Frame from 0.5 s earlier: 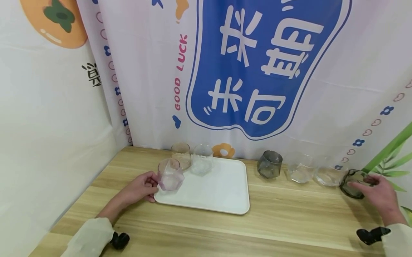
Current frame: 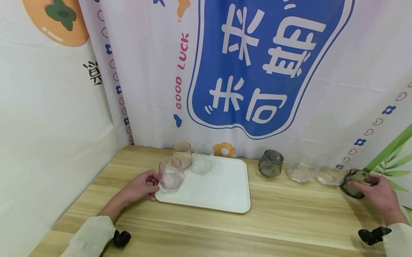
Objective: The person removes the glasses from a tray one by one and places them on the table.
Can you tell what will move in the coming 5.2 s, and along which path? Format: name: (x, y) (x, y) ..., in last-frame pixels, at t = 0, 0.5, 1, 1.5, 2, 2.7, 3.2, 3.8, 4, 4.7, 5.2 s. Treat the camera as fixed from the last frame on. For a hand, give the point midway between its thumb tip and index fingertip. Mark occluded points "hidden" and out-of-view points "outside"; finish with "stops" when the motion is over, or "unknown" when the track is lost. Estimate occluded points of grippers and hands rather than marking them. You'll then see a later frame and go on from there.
right hand: (354, 179) (362, 175) (343, 171) (294, 171) (240, 168) (208, 156) (201, 152) stops

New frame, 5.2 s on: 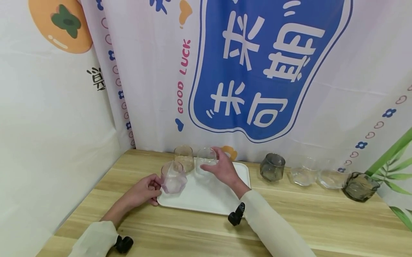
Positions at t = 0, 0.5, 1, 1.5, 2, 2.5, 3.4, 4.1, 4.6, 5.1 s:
clear gold-rimmed glass: (206, 163) (213, 166) (227, 174) (251, 182) (280, 189) (307, 191) (333, 191) (337, 193) stops
right hand: (200, 156) (207, 161) (221, 168) (245, 176) (275, 181) (302, 183) (332, 186) (335, 187) (337, 186) (336, 182)

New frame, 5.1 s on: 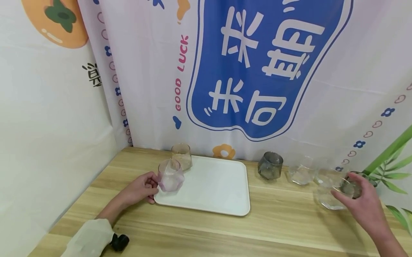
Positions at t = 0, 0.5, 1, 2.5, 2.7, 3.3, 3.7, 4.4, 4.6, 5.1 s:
right hand: (333, 181) (320, 176) (275, 177) (202, 177) (196, 175) (181, 171) (174, 168) (167, 171) stops

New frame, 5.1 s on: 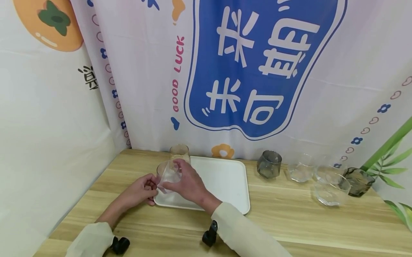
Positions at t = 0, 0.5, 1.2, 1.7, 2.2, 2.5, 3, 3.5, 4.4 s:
pink faceted glass: (169, 177) (170, 179) (183, 176) (204, 178) (225, 179) (239, 181) (264, 182) (285, 183) (305, 183)
right hand: (163, 172) (164, 173) (177, 170) (199, 172) (221, 173) (235, 175) (260, 177) (279, 176) (298, 177)

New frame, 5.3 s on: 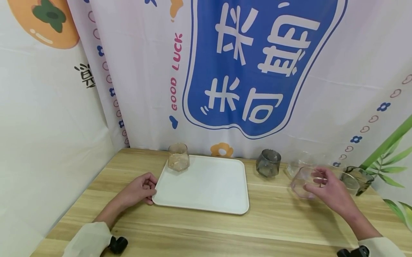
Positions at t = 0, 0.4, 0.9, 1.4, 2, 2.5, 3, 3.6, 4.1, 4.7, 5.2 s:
right hand: (302, 176) (303, 176) (303, 175) (307, 169) (280, 171) (260, 172) (239, 169) (212, 165) (193, 160) (179, 155) (175, 152)

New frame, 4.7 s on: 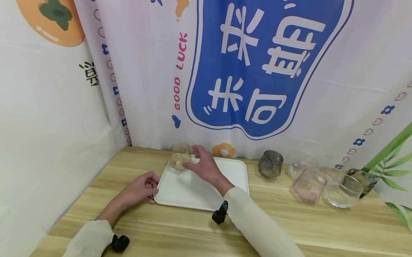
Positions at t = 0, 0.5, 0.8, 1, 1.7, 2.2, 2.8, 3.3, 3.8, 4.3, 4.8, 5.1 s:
amber faceted glass: (180, 157) (180, 156) (180, 157) (180, 157) (180, 157) (180, 157) (185, 155) (199, 157) (220, 165) (248, 171) (263, 178) (269, 182)
right hand: (182, 154) (178, 151) (176, 151) (175, 151) (175, 151) (174, 151) (179, 149) (194, 151) (214, 160) (243, 167) (257, 173) (263, 177)

